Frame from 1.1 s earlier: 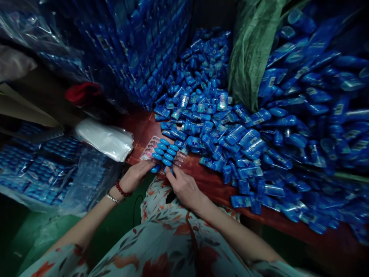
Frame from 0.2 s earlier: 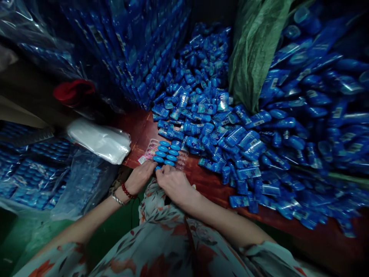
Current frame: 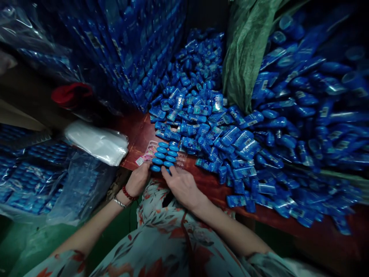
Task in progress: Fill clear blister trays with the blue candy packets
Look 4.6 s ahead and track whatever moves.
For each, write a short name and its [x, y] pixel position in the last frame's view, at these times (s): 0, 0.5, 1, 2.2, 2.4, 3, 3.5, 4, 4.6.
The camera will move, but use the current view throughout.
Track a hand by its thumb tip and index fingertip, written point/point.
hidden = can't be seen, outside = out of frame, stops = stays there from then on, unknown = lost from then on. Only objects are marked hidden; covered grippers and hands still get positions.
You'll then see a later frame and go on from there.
clear blister tray: [165, 156] [168, 161] [168, 161] [168, 161] [168, 161] [168, 161] [168, 161] [168, 161] [171, 165]
blue candy packet: [172, 136] [172, 135] [145, 143] [155, 175] [155, 175] hidden hidden [162, 178] [159, 176]
blue candy packet: [202, 164] [201, 163] [175, 185] [169, 182] [173, 183] [177, 184] [169, 181] stops
left hand: [150, 170]/[155, 160] [163, 138]/[170, 131] [146, 147]/[146, 140] [147, 180]/[158, 172] [147, 180]/[158, 174] [153, 178]/[159, 176] [160, 185]/[162, 183] [154, 183]/[165, 177] [168, 155]/[169, 151]
right hand: [168, 176]/[163, 167] [214, 171]/[208, 161] [183, 191]/[178, 184] [180, 189]/[171, 182] [185, 189]/[177, 182] [184, 189]/[179, 177] [169, 187]/[165, 183] [177, 188]/[170, 181] [201, 150]/[202, 136]

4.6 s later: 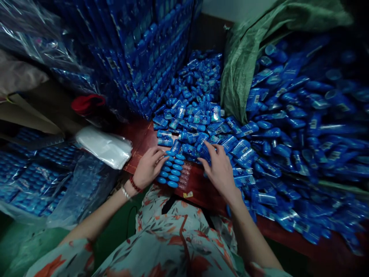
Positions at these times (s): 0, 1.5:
blue candy packet: [170, 153] [157, 151]
blue candy packet: [204, 154] [194, 171]
left hand: [169, 160]/[170, 156] [156, 153]/[156, 148]
right hand: [200, 156]/[201, 143] [197, 174]/[196, 168]

